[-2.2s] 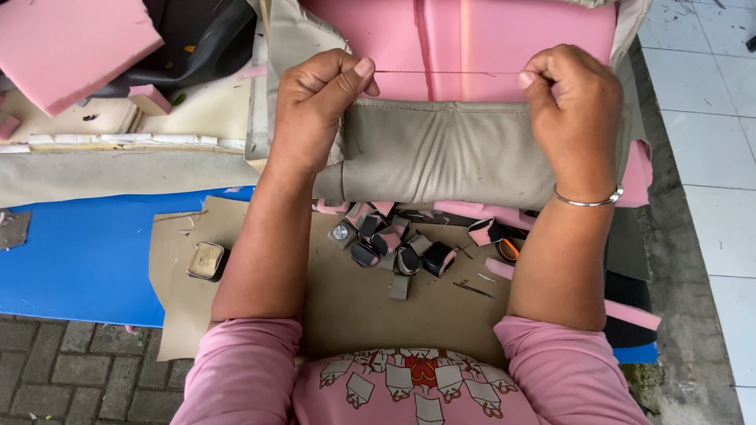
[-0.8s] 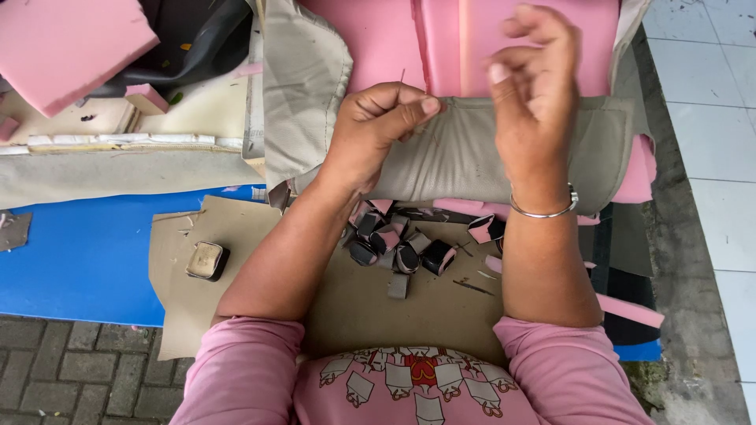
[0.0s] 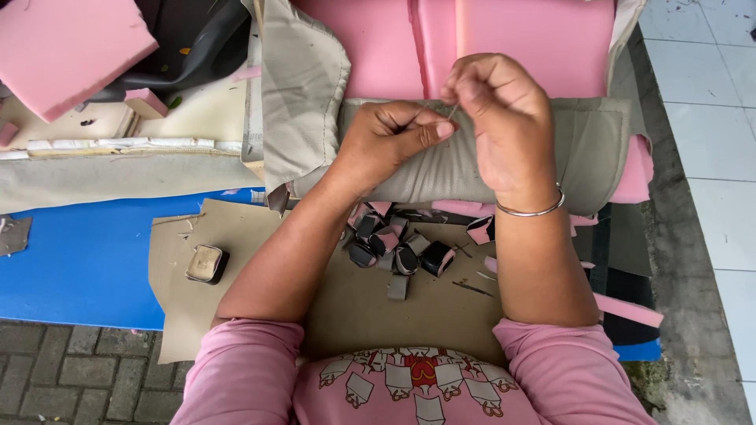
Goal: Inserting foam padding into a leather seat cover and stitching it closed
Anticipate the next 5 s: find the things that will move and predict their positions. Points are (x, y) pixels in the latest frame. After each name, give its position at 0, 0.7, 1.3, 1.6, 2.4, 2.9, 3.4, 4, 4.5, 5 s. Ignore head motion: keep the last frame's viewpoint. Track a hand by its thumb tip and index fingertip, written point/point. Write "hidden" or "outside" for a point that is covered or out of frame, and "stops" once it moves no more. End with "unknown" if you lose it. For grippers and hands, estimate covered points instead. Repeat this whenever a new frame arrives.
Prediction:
sewing needle: (419, 113) (437, 128) (410, 87) (394, 63) (422, 76) (436, 83) (444, 92) stops
thin brown thread: (452, 113) (501, 120) (448, 157) stops
left hand: (449, 132)/(452, 127) (449, 150)/(448, 151) (408, 88)/(432, 94) (420, 89)/(437, 78) (408, 89)/(429, 88) (439, 109)/(447, 87) (444, 117)/(454, 97) stops
right hand: (462, 86)/(458, 82) (615, 38)/(618, 52) (463, 85)/(467, 88) (442, 94)/(445, 102) (447, 97)/(448, 101) (466, 90)/(468, 100) (464, 94)/(468, 103) (464, 89)/(469, 101) (460, 87)/(465, 97) (463, 86)/(470, 91)

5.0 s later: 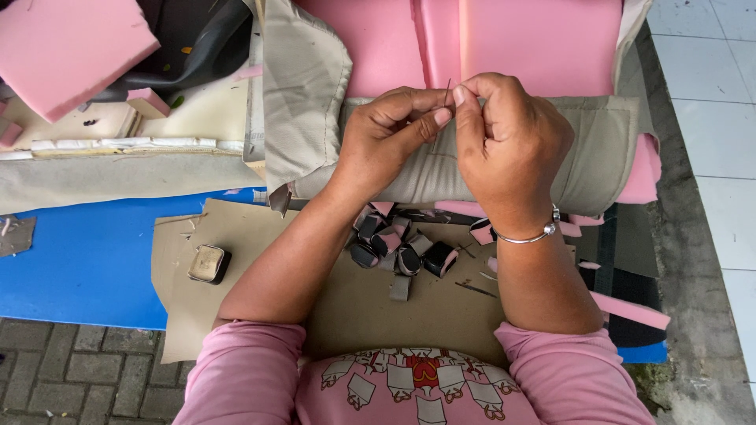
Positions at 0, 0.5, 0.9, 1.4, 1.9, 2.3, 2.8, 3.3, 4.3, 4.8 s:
sewing needle: (446, 92) (450, 92) (451, 91) (431, 91) (411, 91) hidden hidden hidden hidden hidden
thin brown thread: (445, 155) (444, 155) (443, 155) (441, 154) (450, 156) (441, 154) (433, 108) (441, 107) (433, 110) (446, 159)
left hand: (446, 118)/(454, 97) (447, 118)/(456, 99) (448, 120)/(457, 101) (445, 116)/(458, 102) (440, 106)/(453, 86) (430, 103)/(429, 125) (403, 83)/(422, 117) (431, 109)/(431, 91) (428, 99)/(419, 120) (391, 71)/(393, 95)
right hand: (465, 86)/(472, 91) (462, 86)/(469, 96) (461, 87)/(466, 98) (449, 97)/(470, 61) (472, 100)/(463, 73) (450, 110)/(454, 84) (443, 107)/(450, 123) (451, 105)/(455, 122) (443, 107)/(445, 125) (463, 97)/(467, 106)

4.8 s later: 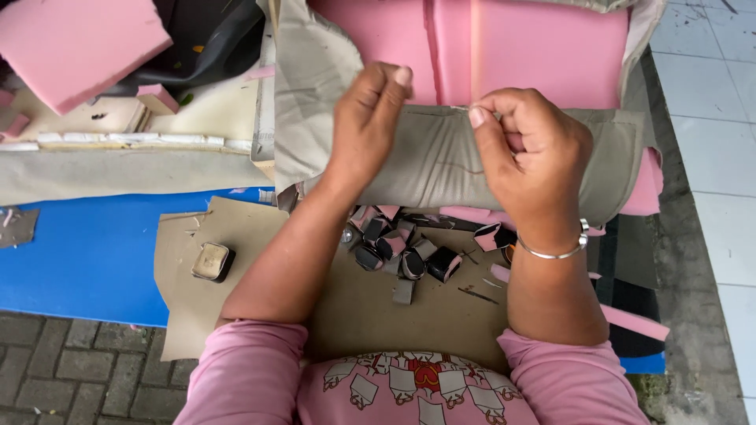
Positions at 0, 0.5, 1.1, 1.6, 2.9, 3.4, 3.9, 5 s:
thin brown thread: (457, 164) (472, 96) (467, 99) (468, 100) (467, 98) (468, 100) (467, 100) (474, 109)
left hand: (406, 76)/(406, 99) (452, 117)/(475, 102) (459, 127)/(463, 95) (460, 130)/(461, 101) (460, 130)/(461, 96) (461, 129)/(461, 94) (460, 131)/(461, 101) (456, 130)/(461, 105)
right hand: (477, 104)/(480, 113) (492, 95)/(492, 104) (486, 103)/(483, 111) (484, 105)/(484, 110) (487, 98)/(482, 101) (481, 103)/(481, 103) (481, 102)/(480, 109) (471, 106)/(472, 91)

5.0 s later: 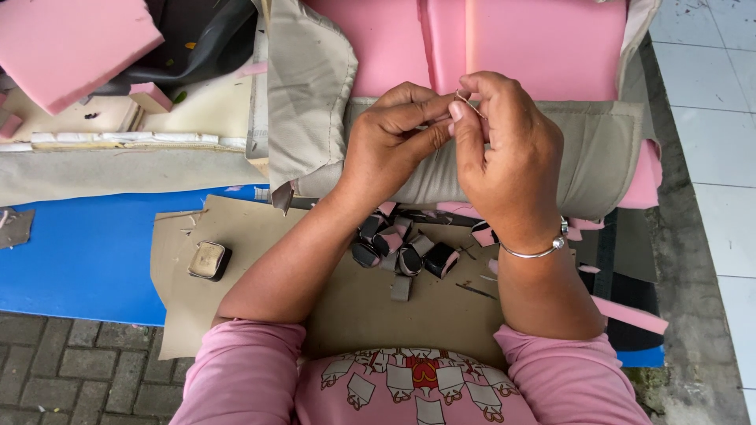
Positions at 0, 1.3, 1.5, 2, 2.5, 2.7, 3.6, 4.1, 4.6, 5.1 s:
sewing needle: (455, 98) (429, 77) (429, 85) (418, 99) (486, 138) (460, 106) (414, 94) (412, 86) (410, 78) (408, 71)
thin brown thread: (469, 104) (451, 87) (455, 103) (462, 115) (489, 127) (463, 147) (444, 98) (451, 127) (465, 158) (470, 174)
left hand: (452, 125)/(456, 100) (428, 99)/(445, 82) (446, 113)/(452, 83) (457, 123)/(444, 83) (480, 158)/(482, 146) (460, 125)/(459, 118) (460, 122)/(447, 92) (417, 82)/(415, 71) (404, 78)/(415, 79) (411, 84)/(426, 60)
right hand: (465, 100)/(466, 85) (470, 102)/(474, 79) (493, 97)/(481, 36) (571, 84)/(505, 13) (598, 96)/outside (518, 78)/(552, 4) (461, 82)/(464, 99) (487, 76)/(484, 83) (487, 70)/(486, 82) (467, 85)/(470, 89)

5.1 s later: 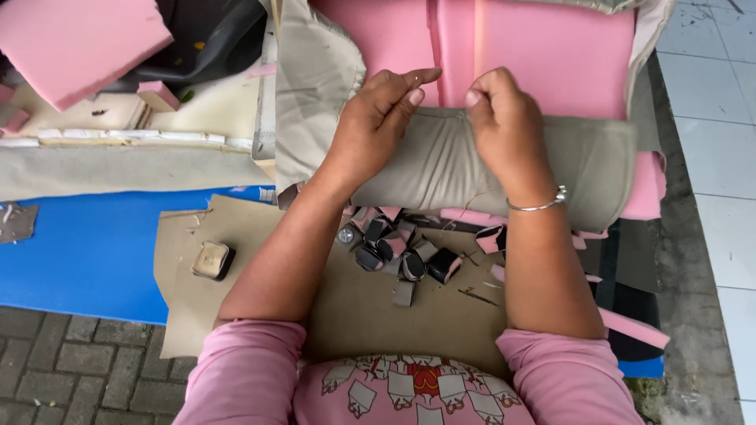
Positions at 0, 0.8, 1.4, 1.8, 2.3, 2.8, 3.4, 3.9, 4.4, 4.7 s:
sewing needle: (417, 80) hidden hidden hidden (444, 93) (440, 89) (435, 84) (447, 93) (452, 98) (453, 100)
thin brown thread: (475, 183) (460, 100) (448, 116) (447, 110) (458, 103) (460, 107) (463, 95) stops
left hand: (420, 93)/(434, 70) (454, 116)/(443, 103) (446, 107)/(436, 126) (431, 91)/(431, 122) (450, 114)/(462, 85) (458, 118)/(455, 105) (431, 98)/(449, 74) (449, 107)/(444, 90) (457, 112)/(450, 95) (459, 115)/(451, 98)
right hand: (474, 96)/(477, 99) (441, 136)/(449, 88) (449, 124)/(452, 124) (466, 110)/(467, 113) (468, 105)/(471, 110) (470, 106)/(468, 110) (475, 96)/(474, 97) stops

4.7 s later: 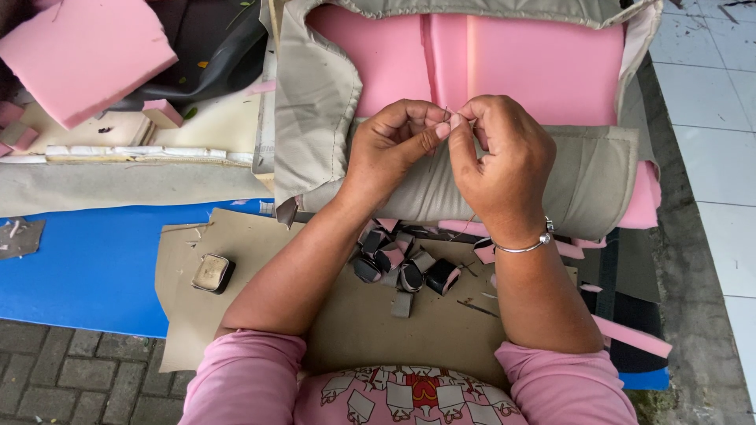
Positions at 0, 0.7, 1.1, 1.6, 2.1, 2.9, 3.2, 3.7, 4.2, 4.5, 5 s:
sewing needle: (445, 114) (447, 112) (446, 113) (450, 117) (435, 103) (445, 114) (446, 114) (447, 116) (446, 115) (425, 115) hidden
left hand: (451, 129)/(444, 113) (454, 129)/(446, 113) (452, 128)/(445, 112) (458, 135)/(451, 117) (430, 112)/(441, 101) (444, 125)/(443, 110) (449, 126)/(445, 113) (449, 128)/(445, 115) (450, 127)/(446, 114) (438, 123)/(442, 106) (431, 119)/(432, 130)
right hand: (463, 111)/(463, 114) (461, 113)/(463, 117) (462, 113)/(464, 117) (459, 113)/(461, 117) (464, 112)/(464, 114) (462, 114)/(462, 118) (463, 114)/(465, 118) (460, 116)/(462, 120) (459, 117)/(461, 118) (463, 119)/(464, 127) (446, 133)/(451, 120)

